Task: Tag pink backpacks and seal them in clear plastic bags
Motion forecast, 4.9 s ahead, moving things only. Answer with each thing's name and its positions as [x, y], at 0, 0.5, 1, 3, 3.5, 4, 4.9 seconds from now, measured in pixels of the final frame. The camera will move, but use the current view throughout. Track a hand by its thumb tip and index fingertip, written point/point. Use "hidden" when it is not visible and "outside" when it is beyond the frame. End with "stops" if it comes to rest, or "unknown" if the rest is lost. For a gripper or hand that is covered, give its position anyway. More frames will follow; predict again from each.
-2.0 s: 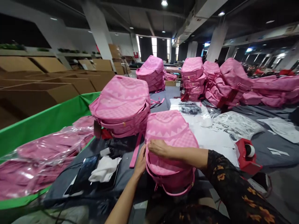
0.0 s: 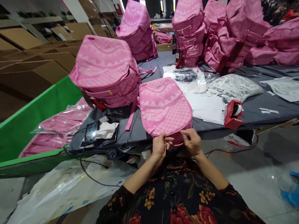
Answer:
pink patterned backpack: [165, 109] [161, 107] [160, 107] [161, 108] [162, 103] stops
left hand: [165, 130]/[167, 138] [161, 132]/[164, 136] [183, 137]/[180, 139] [176, 139]/[176, 142] [179, 131]/[178, 135] [177, 138]/[176, 138] unknown
right hand: [184, 134]/[182, 135] [186, 104]/[187, 105] [180, 137]/[182, 130] [167, 145]/[167, 149] unknown

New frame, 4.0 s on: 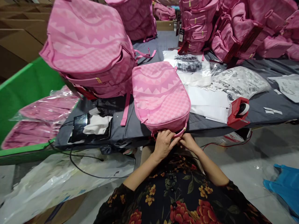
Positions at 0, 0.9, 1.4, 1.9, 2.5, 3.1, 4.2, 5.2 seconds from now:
pink patterned backpack: [161, 98] [161, 97] [163, 89] [152, 101] [148, 94] [144, 93] stops
white tissue paper sheet: hidden hidden hidden hidden [202, 101] [202, 101] [207, 103] [180, 140]
right hand: [175, 136]/[174, 137] [182, 125]/[183, 125] [147, 133]/[145, 134] [143, 141]/[143, 142] [200, 119]/[199, 116] [208, 113]/[206, 109] [209, 110]/[213, 115] [183, 138]/[184, 137]

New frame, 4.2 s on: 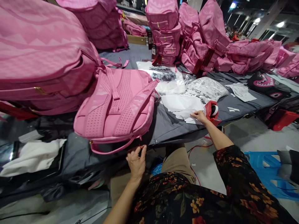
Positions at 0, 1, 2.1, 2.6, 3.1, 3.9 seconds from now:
white tissue paper sheet: [186, 108] [165, 150] [175, 159] [164, 152] [171, 150] [143, 141]
red and black hang tag with barcode: [145, 152] [145, 152] [145, 152] [153, 148] [156, 162] [140, 144]
left hand: [142, 147]/[142, 148] [161, 149]/[159, 149] [119, 141]/[120, 141] [146, 137]/[147, 136] [144, 143]/[146, 143] [137, 146]/[133, 144]
right hand: [188, 113]/[192, 117] [167, 147]/[169, 145] [174, 145]/[175, 148] [164, 136]/[167, 138] [158, 143]/[164, 143] [140, 137]/[142, 135]

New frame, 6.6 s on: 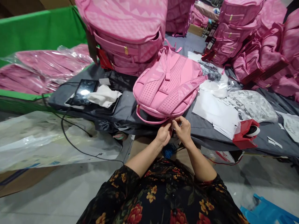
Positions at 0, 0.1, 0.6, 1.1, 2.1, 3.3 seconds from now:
white tissue paper sheet: [172, 131] [173, 132] [178, 136] [182, 140] [180, 137] [177, 137]
red and black hang tag with barcode: hidden [175, 136] [177, 137] [180, 141] hidden hidden
left hand: [173, 122]/[172, 121] [174, 122]/[172, 120] [179, 127]/[174, 125] [181, 131]/[176, 130] [183, 132]/[180, 128] [180, 128]/[176, 126]
right hand: [173, 120]/[174, 123] [173, 119]/[175, 123] [234, 140]/[231, 142] [252, 139]/[250, 144] [179, 127]/[183, 130] [180, 126]/[184, 135]

